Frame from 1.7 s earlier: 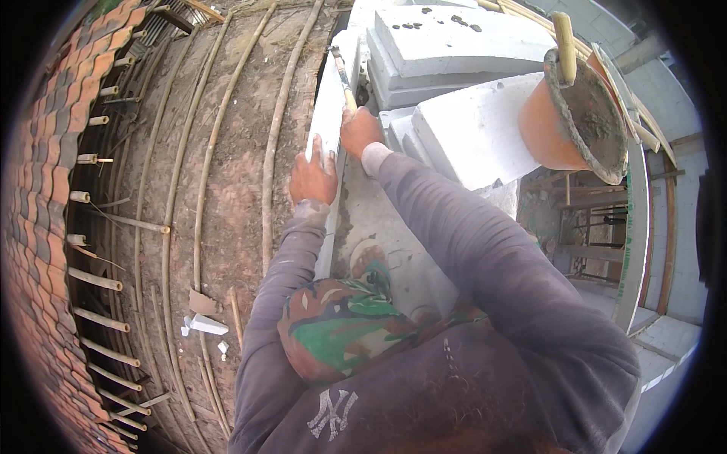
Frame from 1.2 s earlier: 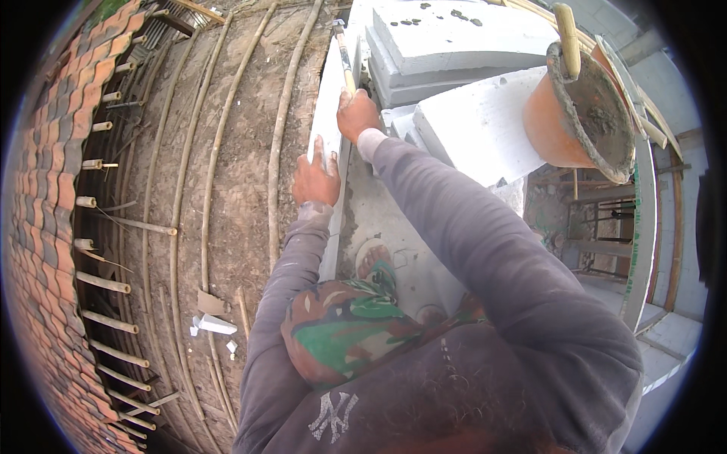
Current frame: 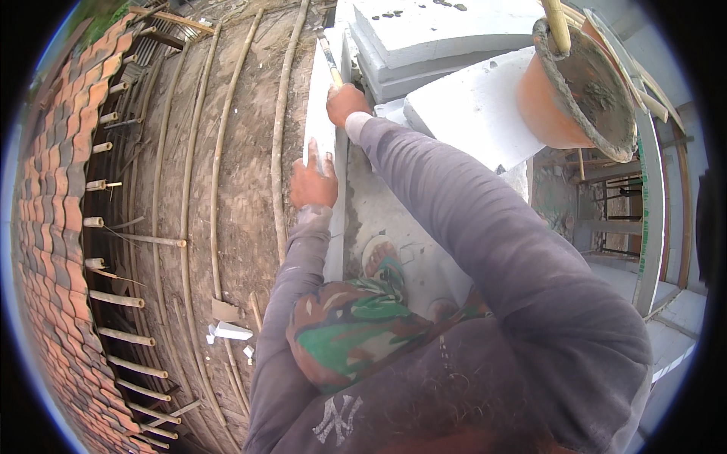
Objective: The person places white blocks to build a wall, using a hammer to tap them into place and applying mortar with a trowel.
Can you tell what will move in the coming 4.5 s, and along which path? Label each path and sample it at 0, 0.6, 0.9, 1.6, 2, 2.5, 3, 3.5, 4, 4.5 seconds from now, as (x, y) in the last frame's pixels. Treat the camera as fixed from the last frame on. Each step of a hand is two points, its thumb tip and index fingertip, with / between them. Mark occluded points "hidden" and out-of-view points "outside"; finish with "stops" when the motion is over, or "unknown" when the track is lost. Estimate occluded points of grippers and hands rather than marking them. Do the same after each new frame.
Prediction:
claw hammer with wooden handle: (334, 70) (338, 74) (333, 85) (361, 83) (365, 110) (368, 101) (365, 102) (339, 77) (377, 156) (375, 209)
left hand: (327, 159)/(312, 141) (329, 159)/(312, 141) (329, 158)/(312, 141) (330, 159)/(314, 142) (331, 160)/(313, 142) (332, 162)/(315, 142) (331, 161)/(314, 142) (331, 156)/(315, 141) (322, 162)/(304, 148) (309, 222)/(302, 223)
right hand: (330, 88)/(340, 97) (335, 94)/(346, 103) (332, 105)/(342, 111) (351, 117)/(355, 123) (362, 133)/(364, 142) (355, 120)/(358, 127) (357, 129)/(362, 135) (335, 101)/(345, 110) (391, 207)/(400, 214) (407, 250)/(416, 250)

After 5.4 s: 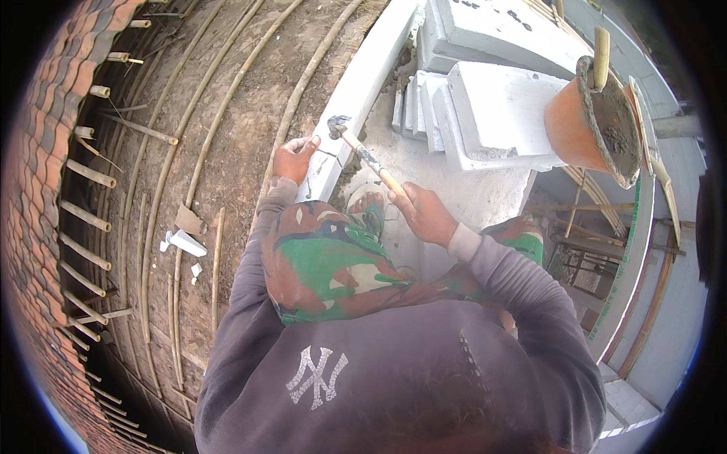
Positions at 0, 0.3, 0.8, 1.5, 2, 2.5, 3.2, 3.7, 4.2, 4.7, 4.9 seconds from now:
claw hammer with wooden handle: (368, 159) (429, 173) (469, 165) (526, 133) (532, 138) stops
left hand: (316, 143)/(308, 141) (338, 165)/(332, 134) (329, 181)/(317, 141) unknown
right hand: (393, 196)/(404, 202) (447, 217)/(449, 227) (482, 226)/(482, 234) (531, 179)/(545, 175) (541, 188)/(553, 184) (373, 152)/(349, 174) unknown

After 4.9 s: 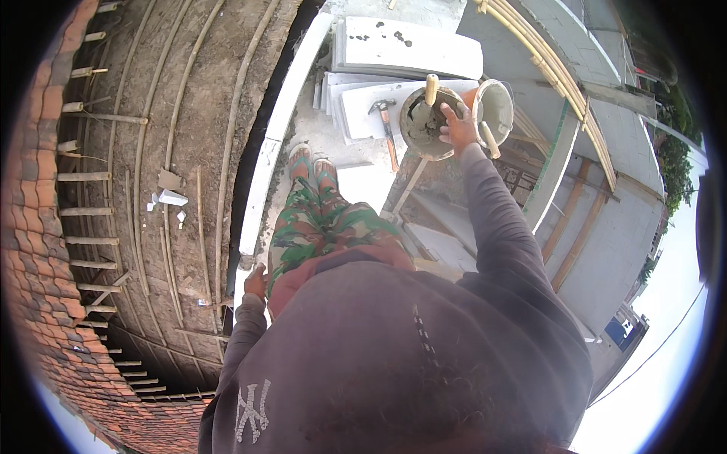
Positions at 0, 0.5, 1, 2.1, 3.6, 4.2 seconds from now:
mortar trowel with wooden handle: (431, 93) (443, 115) (446, 78) (296, 40) (267, 119) (250, 167)
left hand: (258, 264)/(264, 265) (263, 280)/(269, 281) (283, 270)/(291, 270) (341, 228)/(328, 252) (338, 225)/(328, 248) (341, 224)/(333, 246)
right hand: (442, 110)/(454, 106) (452, 104)/(461, 96) (500, 122)/(473, 105) (308, 31)/(311, 29) (277, 108)/(275, 101) (257, 157)/(254, 150)

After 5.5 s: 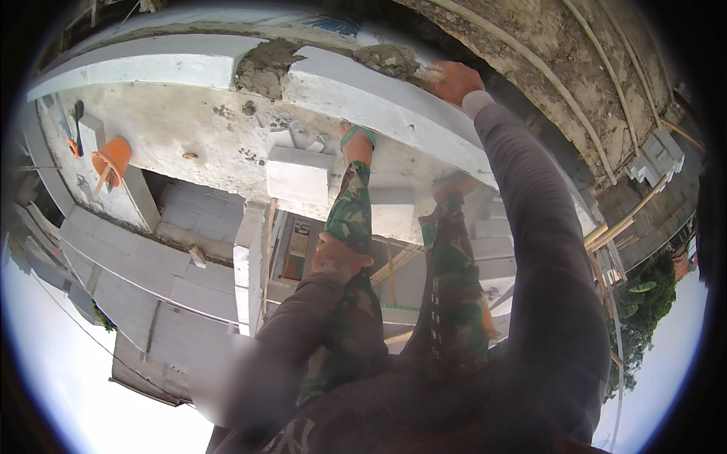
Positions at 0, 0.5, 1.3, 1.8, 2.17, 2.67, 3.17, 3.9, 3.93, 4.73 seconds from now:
mortar trowel with wooden handle: (401, 65) (398, 40) (367, 5) (357, 35) (320, 35) (371, 35) (394, 49) (455, 92) (454, 91) (419, 79)
left hand: (368, 261)/(319, 236) (370, 258)/(321, 233) (372, 255)/(340, 235) stops
right hand: (426, 80)/(431, 68) (423, 58)/(418, 54) (376, 38)/(386, 25) (360, 30)/(365, 38) (322, 30)/(333, 31) (375, 32)/(383, 34) (403, 38)/(410, 38) (466, 109)/(474, 111) (464, 109)/(472, 110) (448, 98)/(449, 88)

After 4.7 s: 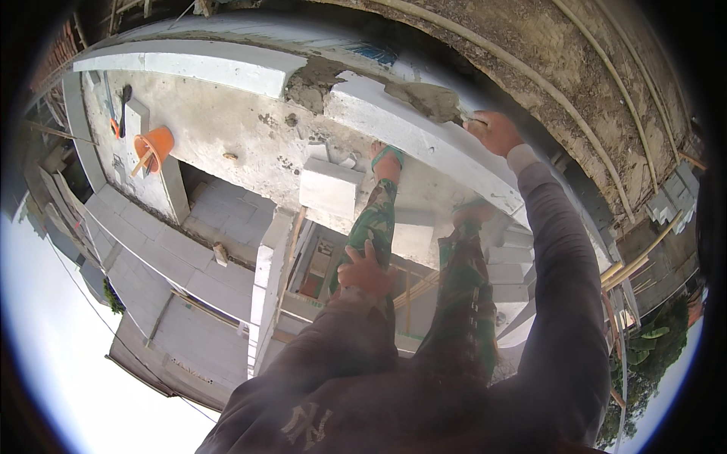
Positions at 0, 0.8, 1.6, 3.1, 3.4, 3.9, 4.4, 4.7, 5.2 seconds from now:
mortar trowel with wooden handle: (443, 108) (379, 58) (462, 129) hidden hidden hidden hidden hidden hidden
left hand: (395, 270)/(364, 241) (389, 270)/(360, 242) (395, 263)/(367, 240) (265, 249)/(269, 238) (287, 278)/(283, 270) (289, 277)/(288, 266) (171, 248)/(181, 238) (219, 236)/(225, 231) (105, 203)/(115, 197)
right hand: (467, 126)/(469, 118) (398, 83)/(403, 72) (466, 119)/(473, 131) (549, 166)/(554, 148) (456, 122)/(460, 101) (353, 80)/(370, 70) (173, 18)/(186, 10) (147, 42)/(154, 33) (116, 67)/(123, 60)

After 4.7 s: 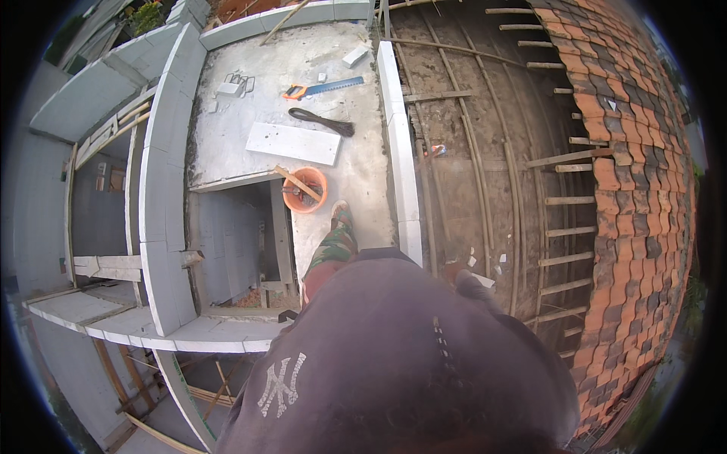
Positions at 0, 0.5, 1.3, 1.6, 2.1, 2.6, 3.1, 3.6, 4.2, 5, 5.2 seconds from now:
mortar trowel with wooden handle: hidden hidden (412, 107) (392, 98) (367, 64) (370, 71) (375, 115) (370, 76) (370, 133) (378, 183) (377, 176)
left hand: (298, 324)/(292, 319) (263, 162)/(263, 169) (273, 125)/(273, 129) (313, 70)/(311, 74) (350, 109)/(349, 118) (352, 105)/(353, 112) (353, 100)/(354, 110) (346, 107)/(346, 115) (344, 111)/(339, 124) stops
right hand: (441, 276)/(442, 271) (427, 238)/(427, 239) (406, 117)/(410, 118) (384, 104)/(392, 105) (364, 70)/(370, 71) (364, 76)/(372, 77) (367, 118)/(376, 120) (362, 81)/(369, 80) (364, 132)/(373, 135) (372, 184)/(378, 190) (370, 175)/(377, 182)

